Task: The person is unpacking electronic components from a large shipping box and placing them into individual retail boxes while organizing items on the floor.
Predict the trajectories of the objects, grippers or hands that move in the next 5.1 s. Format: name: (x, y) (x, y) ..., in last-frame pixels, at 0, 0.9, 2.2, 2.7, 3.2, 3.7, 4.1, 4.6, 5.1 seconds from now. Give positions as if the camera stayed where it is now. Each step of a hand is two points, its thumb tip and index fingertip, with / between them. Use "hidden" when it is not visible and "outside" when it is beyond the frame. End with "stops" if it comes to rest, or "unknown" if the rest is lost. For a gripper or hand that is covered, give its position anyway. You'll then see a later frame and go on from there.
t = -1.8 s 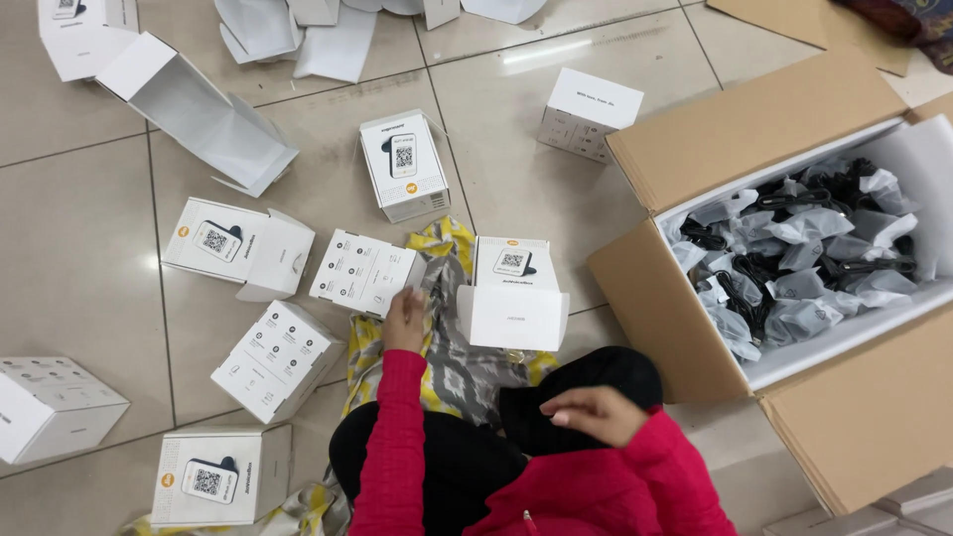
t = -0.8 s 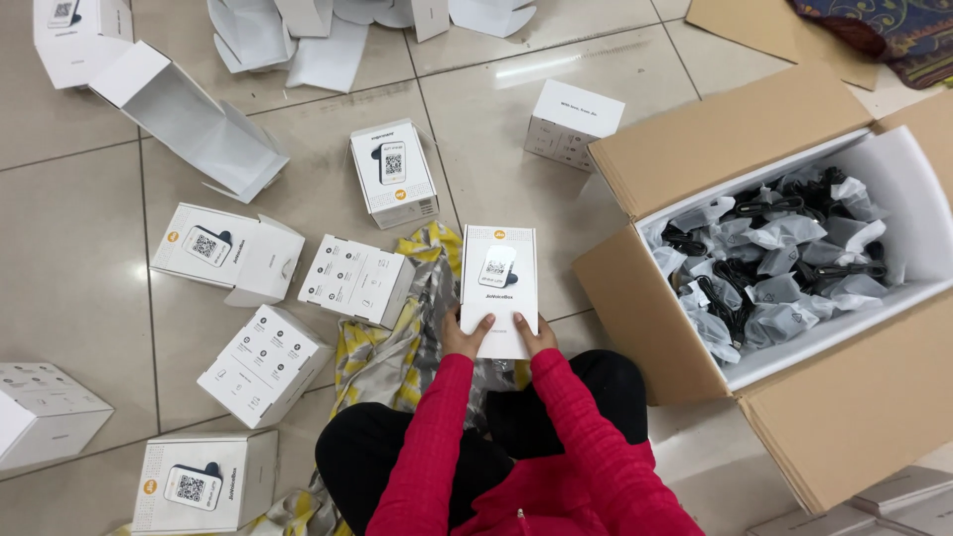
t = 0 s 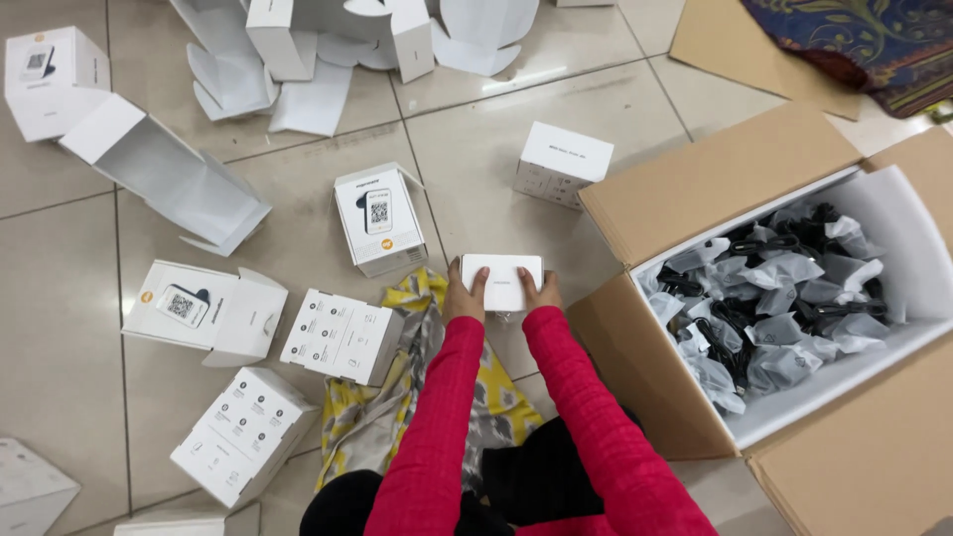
white retail box with QR device picture: (502, 283) outside hidden hidden hidden hidden hidden hidden hidden
white retail box with QR device picture: (343, 337) hidden (366, 362) (441, 329) (473, 321) (477, 317) (488, 337) (492, 381) (486, 369)
left hand: (489, 271)/(456, 265) outside (375, 377)/(391, 381) (415, 364)/(423, 355) (438, 343)/(438, 360) (446, 342)/(415, 332) (462, 331)/(433, 320) (478, 408)/(473, 405) (476, 382)/(478, 389)
right hand: (520, 272)/(544, 277) outside (413, 331)/(437, 301) (474, 329)/(515, 333) (480, 342)/(523, 333) (509, 345)/(549, 337) (514, 356)/(518, 345) (520, 374)/(524, 372) (519, 363)/(512, 387)

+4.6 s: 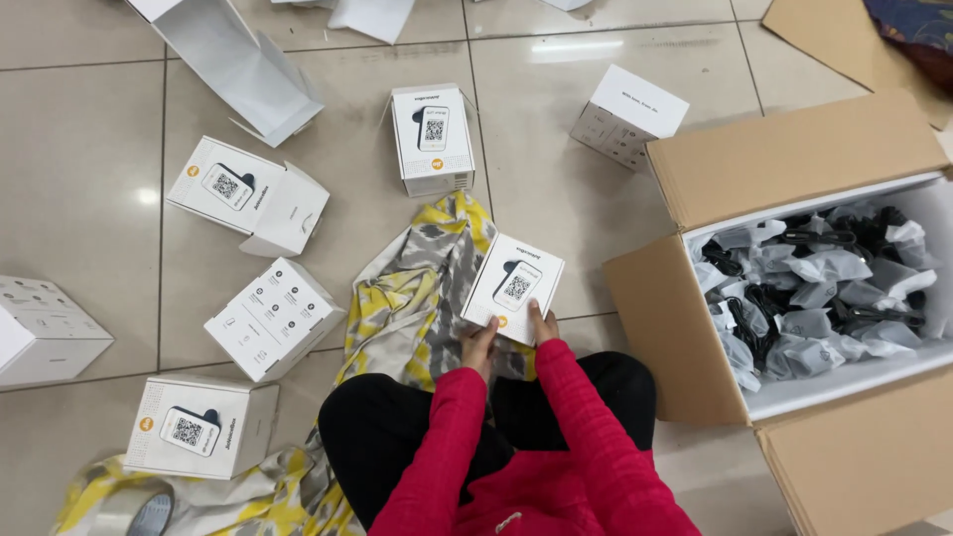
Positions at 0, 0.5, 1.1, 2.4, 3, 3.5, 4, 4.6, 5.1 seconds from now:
white retail box with QR device picture: (512, 289) (513, 268) (515, 254) (481, 278) (490, 269) (497, 267) (487, 260) (489, 275) (502, 282)
left hand: (490, 317)/(484, 317) (495, 289)/(492, 301) (446, 271)/(438, 278) (490, 315)/(485, 288) (484, 290)/(485, 283) (497, 269)/(500, 263) (508, 289)/(496, 284) (506, 274)/(491, 268) (517, 256)/(506, 246)
right hand: (533, 297)/(534, 299) (538, 281)/(523, 307) (513, 310)/(571, 281) (500, 315)/(516, 241) (507, 310)/(534, 241) (514, 313)/(543, 251) (508, 301)/(534, 270) (501, 305)/(524, 286) (500, 318)/(532, 280)

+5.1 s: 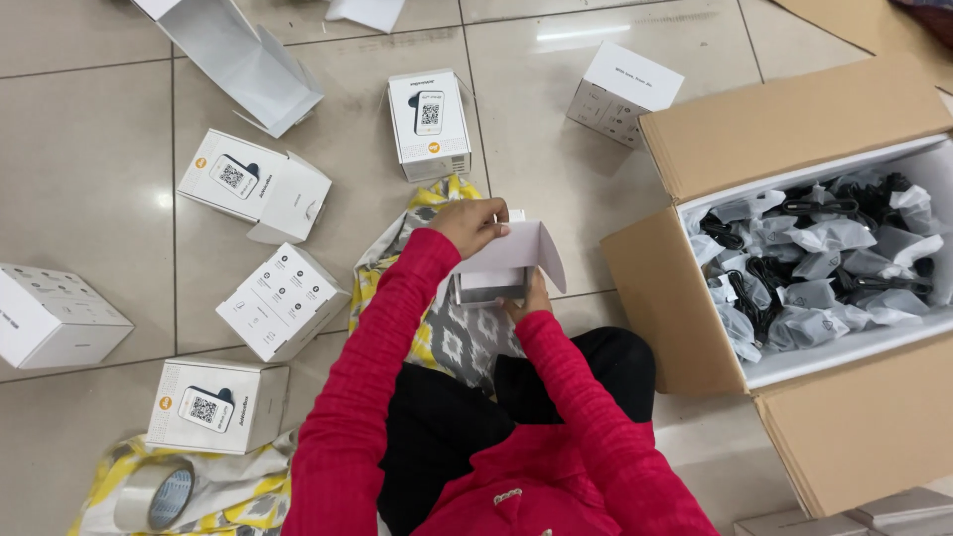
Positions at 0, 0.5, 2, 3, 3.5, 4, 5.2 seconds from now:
left hand: (509, 231)/(498, 222) (512, 218)/(506, 210) (494, 291)/(490, 233) (487, 301)/(490, 296) (501, 320)/(494, 277) (704, 270)/(720, 249) (692, 251)/(696, 229)
right hand: (500, 301)/(531, 262) (507, 276)/(550, 259) (503, 293)/(519, 258) (516, 293)/(524, 290) (534, 304)/(543, 280) (722, 314)/(742, 300) (757, 290)/(765, 289)

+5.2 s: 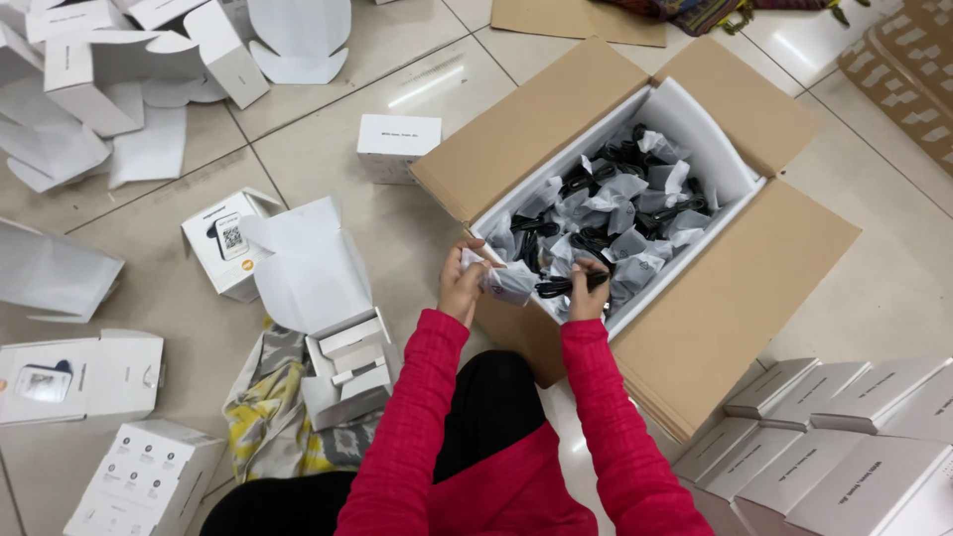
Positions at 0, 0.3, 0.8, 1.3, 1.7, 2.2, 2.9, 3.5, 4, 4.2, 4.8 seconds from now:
white retail box with QR device picture: (345, 363) (345, 363) (345, 363) (345, 363) (345, 363) (348, 344) (342, 345) (326, 362) (344, 364) (339, 362) (321, 348)
power adapter in translucent bag: (503, 278) (424, 342) (254, 427) (290, 395) (305, 348) (317, 355) (319, 348) (290, 354) stops
coiled black cable: (573, 283) (475, 298) (338, 358) (330, 360) (324, 361) (315, 364) stops
left hand: (490, 266)/(485, 246) (438, 303)/(444, 291) (268, 389)/(290, 388) (305, 363)/(297, 355) (340, 331)/(329, 314) (340, 310)/(334, 309) (354, 331)/(344, 338) (341, 404)/(287, 384) (341, 414)/(324, 382) (340, 404)/(318, 388) (395, 347)/(348, 325)
right hand: (577, 267)/(582, 263) (459, 290)/(463, 284) (330, 353)/(332, 322) (355, 378)/(352, 360) (355, 353)/(356, 337) (396, 352)/(374, 322) (390, 348)/(372, 329) (396, 388)/(389, 337) (395, 382)/(420, 327) (391, 389)/(403, 329) (394, 355)/(403, 306)

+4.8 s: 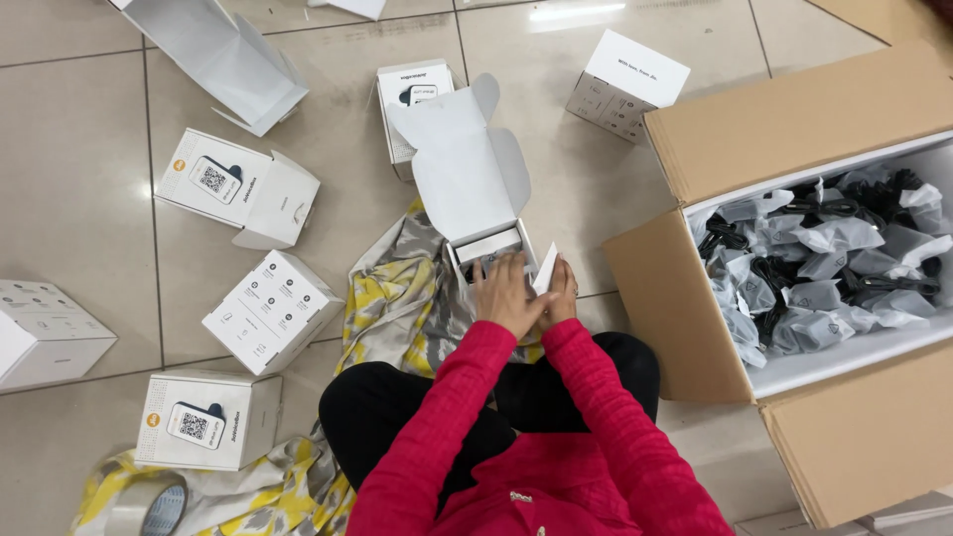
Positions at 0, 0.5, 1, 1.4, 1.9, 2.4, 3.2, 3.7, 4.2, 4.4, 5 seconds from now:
left hand: (553, 294)/(516, 251) (541, 281)/(543, 248) (544, 288)/(544, 268) (540, 293)/(536, 269) (539, 271)/(528, 253) (538, 272)/(523, 247) (475, 276)/(466, 259) (469, 233)/(469, 238) (465, 227)/(463, 229) (456, 235)/(450, 230) (456, 231)/(454, 228)
right hand: (527, 294)/(561, 254) (550, 283)/(540, 272) (533, 286)/(536, 271) (532, 288)/(537, 271) (544, 287)/(552, 270) (503, 315)/(542, 274) (521, 280)/(539, 250) (521, 276)/(540, 249) (520, 279)/(538, 251) (524, 278)/(547, 250) (529, 274)/(535, 263)

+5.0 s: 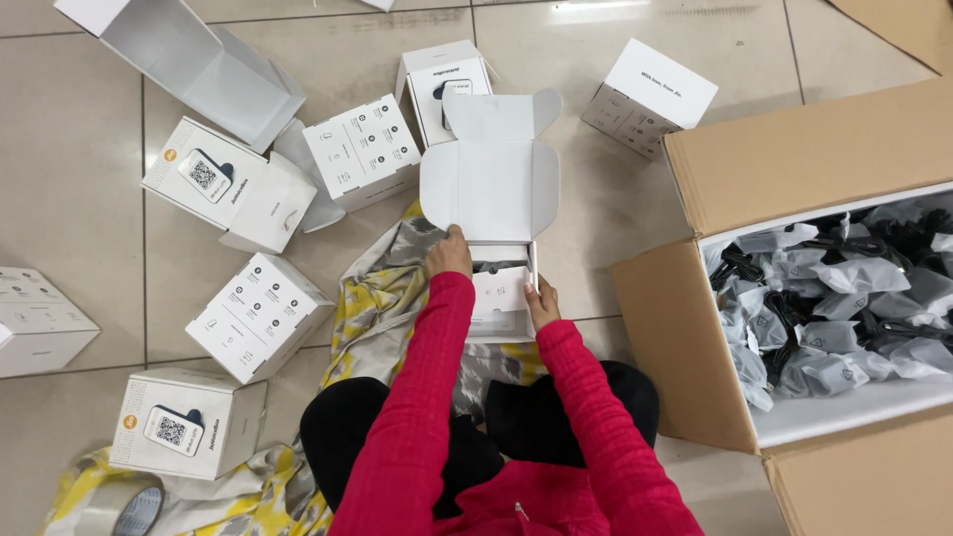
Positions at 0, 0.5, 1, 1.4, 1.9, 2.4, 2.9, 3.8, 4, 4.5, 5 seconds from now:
white retail box with QR device picture: (496, 277) (499, 285) (508, 279) (511, 263) (516, 249) (513, 282) (504, 289) (510, 314) (495, 314) (501, 305) (508, 289)
left hand: (452, 241)/(451, 237) (478, 272)/(450, 252) (474, 291)/(469, 250) (512, 283)/(467, 239) (475, 229)/(469, 236) (470, 289)/(465, 277) (468, 289)/(465, 285) (480, 290)/(460, 268) (481, 319)/(455, 310) (484, 319)/(456, 328) (505, 334)/(465, 313)
right hand: (527, 286)/(534, 273) (535, 268)/(544, 274) (521, 305)/(537, 261) (508, 297)/(564, 256) (564, 218)/(565, 217) (541, 287)/(541, 267) (525, 298)/(534, 270) (568, 288)/(586, 257) (517, 303)/(543, 290) (524, 313)/(538, 330) (532, 315)/(541, 308)

